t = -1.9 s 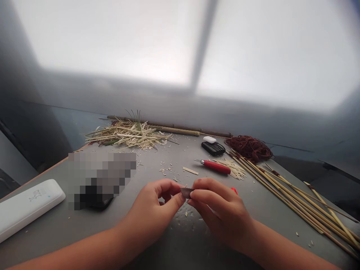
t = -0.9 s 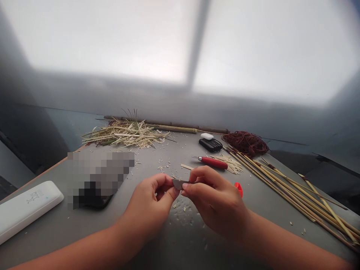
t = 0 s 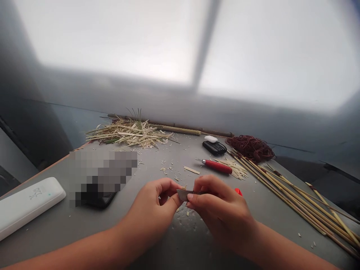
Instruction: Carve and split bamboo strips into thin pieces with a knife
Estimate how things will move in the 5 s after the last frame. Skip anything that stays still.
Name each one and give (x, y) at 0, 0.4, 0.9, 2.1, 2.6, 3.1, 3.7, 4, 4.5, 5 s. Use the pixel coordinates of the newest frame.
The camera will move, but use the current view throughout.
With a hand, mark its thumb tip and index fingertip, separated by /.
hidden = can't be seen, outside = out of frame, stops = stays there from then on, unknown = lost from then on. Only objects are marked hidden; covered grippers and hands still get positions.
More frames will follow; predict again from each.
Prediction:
red utility knife: (204, 195) (206, 194) (205, 189) (215, 197) (243, 157) (243, 166) (237, 183) (244, 184) (218, 202) (209, 192)
short flat bamboo strip: (181, 189) (182, 187) (179, 182) (187, 192) (232, 158) (231, 169) hidden hidden hidden hidden
short flat bamboo strip: (192, 170) (192, 170) (192, 170) (192, 170) (192, 170) (192, 170) (196, 170) (208, 175) (202, 183) (183, 195)
left hand: (193, 195)/(187, 199) (191, 194)/(186, 200) (183, 185)/(182, 189) (187, 194)/(189, 198) (196, 231)/(206, 209) (205, 245)/(206, 202) (192, 209)/(207, 192) (175, 168)/(174, 153) (192, 175)/(184, 179) (179, 179)/(183, 178)
right hand: (196, 199)/(189, 207) (198, 197)/(188, 203) (201, 187)/(197, 193) (194, 198)/(193, 185) (232, 159)/(234, 165) (231, 163)/(235, 170) (203, 180)/(190, 173) (210, 174)/(204, 176) (201, 187)/(195, 190) (201, 195)/(187, 195)

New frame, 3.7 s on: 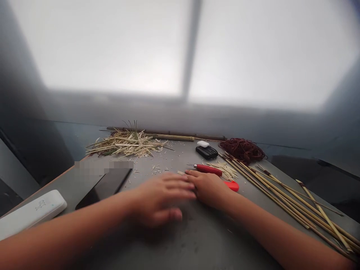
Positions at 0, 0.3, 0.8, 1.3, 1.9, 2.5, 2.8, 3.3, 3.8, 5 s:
red utility knife: (224, 184) (230, 184) (201, 202) (194, 193) (199, 192) (198, 193) (200, 194) (202, 199) (202, 198) (201, 196)
short flat bamboo strip: (183, 173) (194, 178) (179, 183) (165, 194) (167, 190) (167, 195) stops
left hand: (179, 209)/(193, 193) (166, 173)/(167, 160) (178, 178)/(172, 183) (168, 183)/(172, 182) (171, 186)/(175, 184) (175, 188)/(175, 180) (176, 189)/(175, 184) stops
right hand: (194, 183)/(182, 177) (200, 177)/(195, 180) (186, 189)/(182, 192) (188, 196)/(175, 197) (180, 194)/(180, 196) (178, 196)/(180, 199) (179, 197)/(181, 202) (178, 202)/(182, 208) (178, 200)/(184, 209) (178, 196)/(182, 204)

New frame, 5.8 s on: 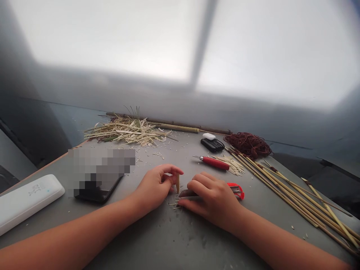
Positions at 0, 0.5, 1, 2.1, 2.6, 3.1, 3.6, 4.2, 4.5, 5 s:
left hand: (177, 177)/(183, 175) (175, 176)/(184, 176) (175, 176)/(178, 182) (181, 178)/(181, 171) (179, 178)/(178, 177) stops
right hand: (181, 199)/(191, 196) (187, 184)/(184, 186) (189, 187)/(178, 184) (187, 186)/(185, 189) (190, 186)/(187, 189) (190, 186)/(187, 188) (186, 185)/(185, 191) (186, 187)/(187, 196) (184, 189)/(187, 199) (184, 189)/(187, 199)

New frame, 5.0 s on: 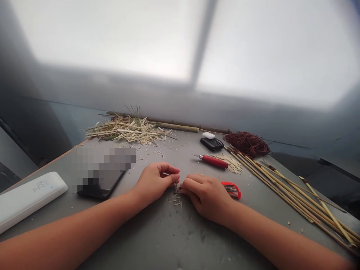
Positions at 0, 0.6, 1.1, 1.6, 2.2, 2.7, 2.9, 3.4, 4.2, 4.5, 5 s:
red utility knife: (211, 190) (211, 187) (213, 184) (210, 184) (207, 184) (210, 182) (210, 181) (207, 184) (207, 182) (210, 179) (202, 190)
short flat bamboo strip: (177, 186) (179, 166) (188, 179) (180, 172) (185, 182) (186, 187) (185, 188) (186, 184) (187, 182) (188, 186) (173, 164)
left hand: (182, 176)/(180, 173) (176, 163)/(170, 160) (194, 186)/(189, 184) (189, 175)/(179, 178) (193, 188)/(186, 183) (193, 194)/(187, 189) (195, 194)/(186, 190) (194, 190)/(185, 185) (195, 189)/(187, 186) (198, 189)/(186, 188) (177, 166)/(175, 167)
right hand: (184, 186)/(187, 196) (181, 200)/(192, 185) (199, 185)/(194, 178) (193, 180)/(189, 176) (190, 186)/(186, 178) (192, 185)/(188, 184) (192, 184)/(188, 183) (190, 188)/(186, 181) (192, 187)/(189, 182) (193, 183)/(190, 180) (192, 178)/(187, 180)

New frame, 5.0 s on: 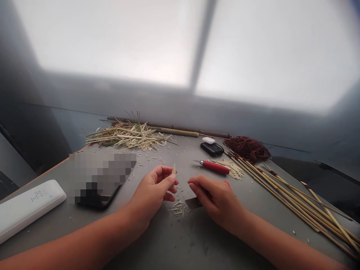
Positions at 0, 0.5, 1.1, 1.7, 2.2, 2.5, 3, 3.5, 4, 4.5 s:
red utility knife: (204, 198) (206, 191) (209, 189) (208, 190) (207, 193) (207, 193) (209, 188) (207, 188) (210, 192) (208, 195)
short flat bamboo strip: (174, 171) (185, 185) (187, 192) (187, 193) (188, 188) (189, 190) (189, 193) (176, 174) (179, 182) (188, 187)
left hand: (177, 174)/(176, 174) (188, 189)/(188, 191) (188, 195)/(189, 201) (188, 195)/(187, 202) (185, 196)/(185, 202) (185, 196)/(184, 203) (187, 196)/(187, 203) (180, 176)/(178, 174) (182, 178)/(173, 170) (191, 184)/(187, 181)
right hand: (193, 185)/(187, 187) (195, 195)/(192, 181) (196, 192)/(189, 188) (195, 194)/(189, 187) (193, 196)/(188, 185) (193, 196)/(189, 188) (197, 192)/(190, 188) (192, 188)/(185, 179) (182, 201)/(188, 191) (194, 199)/(191, 187)

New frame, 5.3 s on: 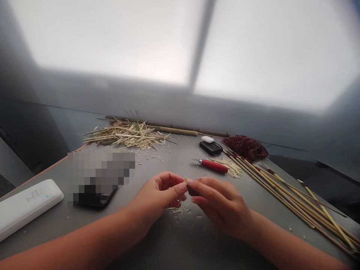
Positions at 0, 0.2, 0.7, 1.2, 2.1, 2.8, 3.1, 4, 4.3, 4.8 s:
red utility knife: (204, 192) (204, 192) (204, 190) (208, 193) (209, 193) (205, 183) (204, 184) (205, 187) (211, 190) (206, 193)
left hand: (193, 184)/(185, 187) (193, 184)/(186, 186) (192, 181)/(182, 185) (194, 195)/(182, 194) (196, 196)/(181, 194) (190, 181)/(179, 188) (187, 183)/(179, 184) (190, 180)/(184, 183) (194, 192)/(181, 193) (197, 196)/(179, 196)
right hand: (198, 198)/(188, 187) (198, 198)/(189, 189) (199, 193)/(186, 188) (203, 198)/(192, 203) (204, 195)/(189, 199) (200, 186)/(188, 185) (198, 187)/(187, 183) (201, 188)/(187, 185) (204, 193)/(189, 193) (201, 196)/(187, 195)

